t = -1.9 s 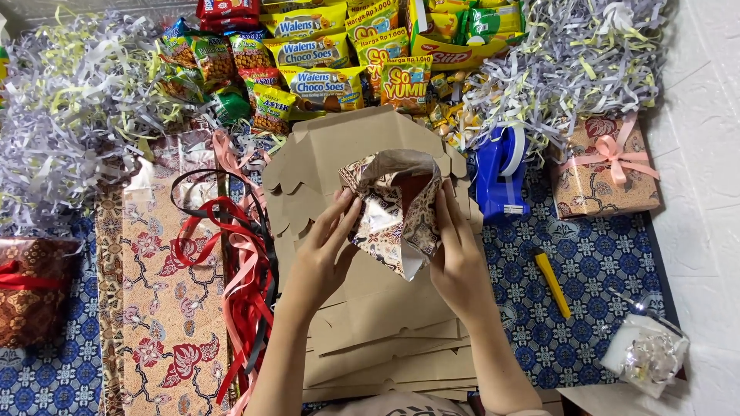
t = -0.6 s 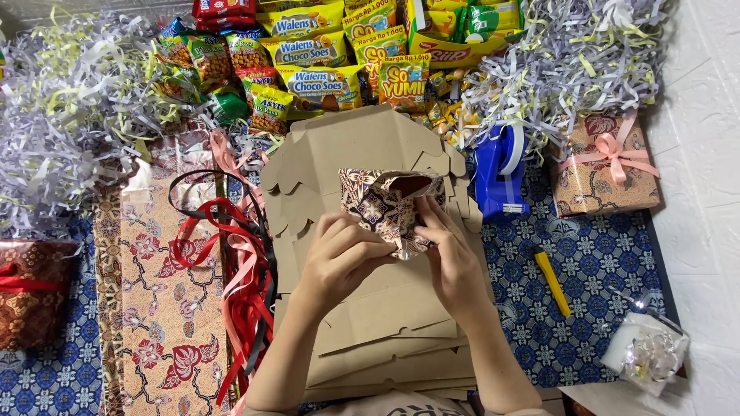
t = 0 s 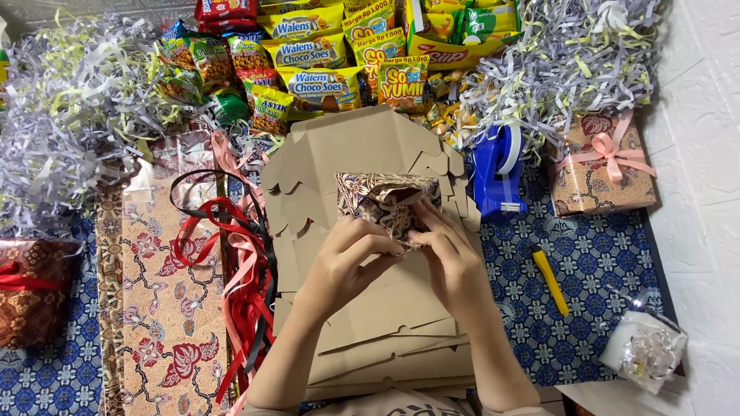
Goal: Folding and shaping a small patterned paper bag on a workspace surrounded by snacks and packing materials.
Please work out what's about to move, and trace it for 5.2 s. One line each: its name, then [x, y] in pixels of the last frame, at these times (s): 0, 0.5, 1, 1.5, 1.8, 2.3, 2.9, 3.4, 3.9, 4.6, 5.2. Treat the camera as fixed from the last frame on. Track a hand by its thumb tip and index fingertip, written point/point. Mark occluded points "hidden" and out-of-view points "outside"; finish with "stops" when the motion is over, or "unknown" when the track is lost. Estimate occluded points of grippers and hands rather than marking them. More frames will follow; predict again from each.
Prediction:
batik-patterned paper package: [387, 209] [388, 212] [383, 211] [388, 219] [386, 220] [386, 225] [388, 219] stops
left hand: [404, 250]/[400, 248] [385, 255]/[387, 254] [395, 258]/[400, 251] [360, 286]/[366, 250] [334, 177]/[362, 160] [368, 205]/[374, 184] [373, 186]/[375, 173] [376, 188]/[373, 176] [385, 179]/[391, 169] [393, 181]/[397, 168] [399, 177]/[397, 170]
right hand: [415, 240]/[409, 237] [402, 250]/[398, 255] [401, 248]/[400, 250] [428, 241]/[426, 246] [421, 242]/[423, 245] [418, 247]/[418, 245] [415, 185]/[414, 173] [397, 191]/[410, 175] [394, 187]/[410, 179] [392, 188]/[414, 182] [397, 180]/[415, 187]

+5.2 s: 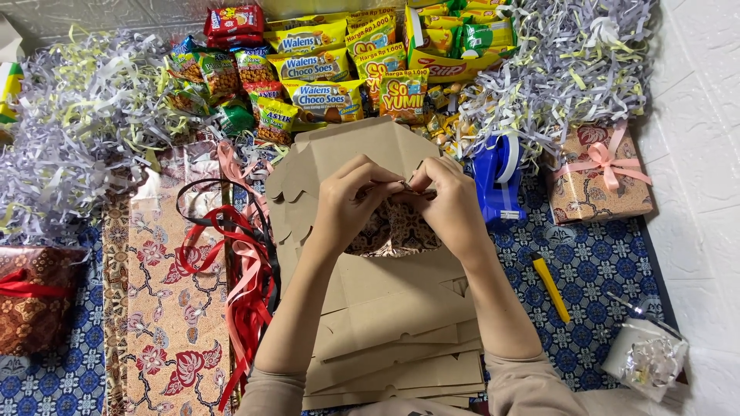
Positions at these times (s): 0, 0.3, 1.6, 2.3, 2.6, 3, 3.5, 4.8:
batik-patterned paper package: [392, 223] [391, 225] [391, 227] [390, 235] [388, 240] [389, 243] [388, 245] [402, 219]
left hand: [402, 183]/[399, 176] [406, 184]/[402, 178] [363, 203]/[367, 192] [365, 211]/[372, 204] [356, 222]/[353, 216] [359, 224]/[350, 228] [358, 224]/[348, 227] [419, 269]/[419, 250]
right hand: [400, 186]/[417, 192] [400, 193]/[414, 190] [424, 188]/[418, 195] [423, 198]/[409, 205] [424, 209]/[408, 217] [420, 212]/[407, 222] [430, 222]/[422, 207] [421, 252]/[461, 209]

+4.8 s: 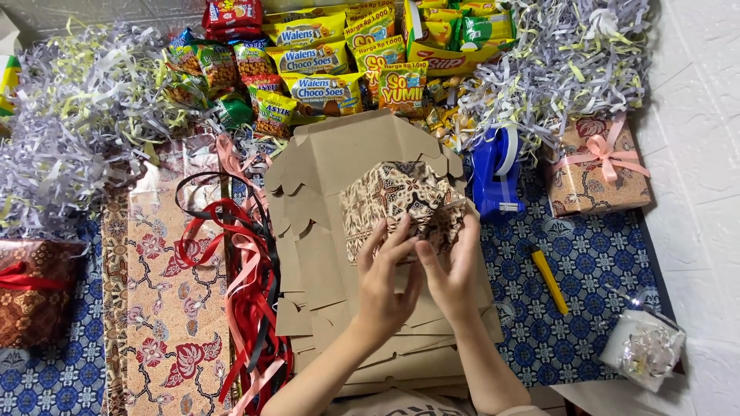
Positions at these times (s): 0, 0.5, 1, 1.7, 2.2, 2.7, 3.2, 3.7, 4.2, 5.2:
batik-patterned paper package: [401, 210] [402, 211] [413, 208] [416, 191] [418, 190] [418, 198] [419, 209] [420, 215] stops
left hand: [419, 260]/[418, 241] [430, 282]/[427, 249] [406, 206]/[401, 198] [415, 205]/[413, 191] [414, 210]/[416, 198] [409, 207]/[411, 203] [412, 218]/[412, 215] [408, 227]/[409, 226] [409, 231]/[411, 227] [403, 212]/[391, 206]
right hand: [420, 242]/[461, 199] [410, 226]/[418, 176] [414, 217]/[427, 154] [421, 210]/[430, 206] [425, 208]/[427, 216] [418, 219]/[431, 207] [418, 197]/[426, 171] [428, 199]/[426, 186] [421, 204]/[420, 192] [423, 200]/[423, 209]

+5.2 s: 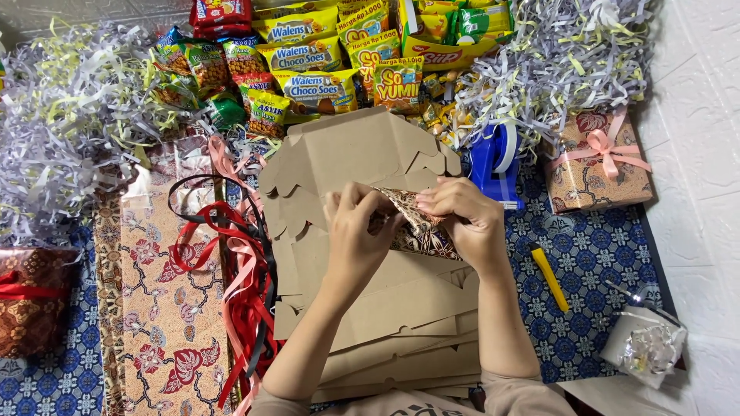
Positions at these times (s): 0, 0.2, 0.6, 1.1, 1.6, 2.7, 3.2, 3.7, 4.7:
batik-patterned paper package: [416, 223] [414, 226] [412, 227] [412, 225] [411, 229] [412, 229] [388, 222] [387, 214] [386, 214]
left hand: [400, 215]/[387, 210] [394, 220]/[378, 183] [395, 219]/[400, 202] [394, 214]/[403, 201] [389, 218]/[399, 204] [384, 223]/[404, 211] [388, 254]/[380, 219] [385, 247]/[376, 209] [388, 248]/[378, 212]
right hand: [420, 204]/[419, 214] [420, 210]/[419, 222] [436, 221]/[426, 201] [445, 209]/[428, 211] [414, 260]/[420, 200] [417, 250]/[418, 215] [396, 243]/[392, 209] [379, 290]/[374, 256] [386, 258]/[380, 241]

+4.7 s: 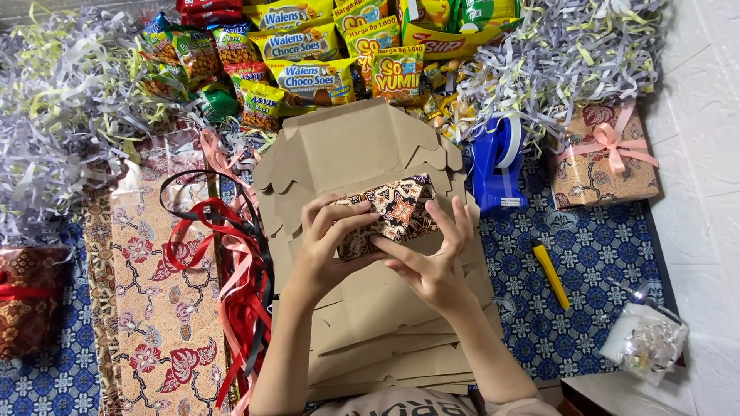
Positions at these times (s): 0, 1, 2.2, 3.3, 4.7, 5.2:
batik-patterned paper package: [385, 216] [385, 216] [381, 216] [381, 199] stops
left hand: [387, 252]/[376, 216] [387, 254]/[382, 225] [386, 250]/[379, 229] [379, 228]/[376, 205] [377, 236]/[385, 223] [375, 232]/[383, 221]
right hand: [385, 262]/[378, 244] [399, 239]/[385, 227] [380, 245]/[369, 201] [397, 225]/[386, 223] [515, 171]/[514, 178] [522, 203]/[519, 213]

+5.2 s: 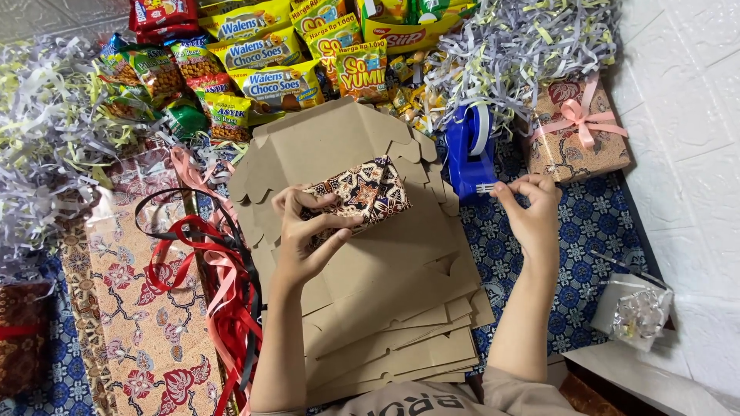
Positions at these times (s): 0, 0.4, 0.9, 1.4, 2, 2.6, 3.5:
piece of clear tape: [490, 185] [490, 197] [491, 198] [486, 207] [397, 249] [358, 228] [352, 219]
left hand: [350, 231]/[357, 218] [351, 229]/[358, 216] [351, 231]/[358, 219] [350, 233]/[357, 221] [351, 237]/[353, 223] [351, 237]/[351, 224] [348, 233]/[336, 203]
right hand: [497, 186]/[495, 195] [493, 193]/[488, 203] [492, 193]/[488, 203] [490, 207]/[485, 207] [397, 248]/[398, 247] [359, 231]/[366, 227] [366, 217]/[352, 213]

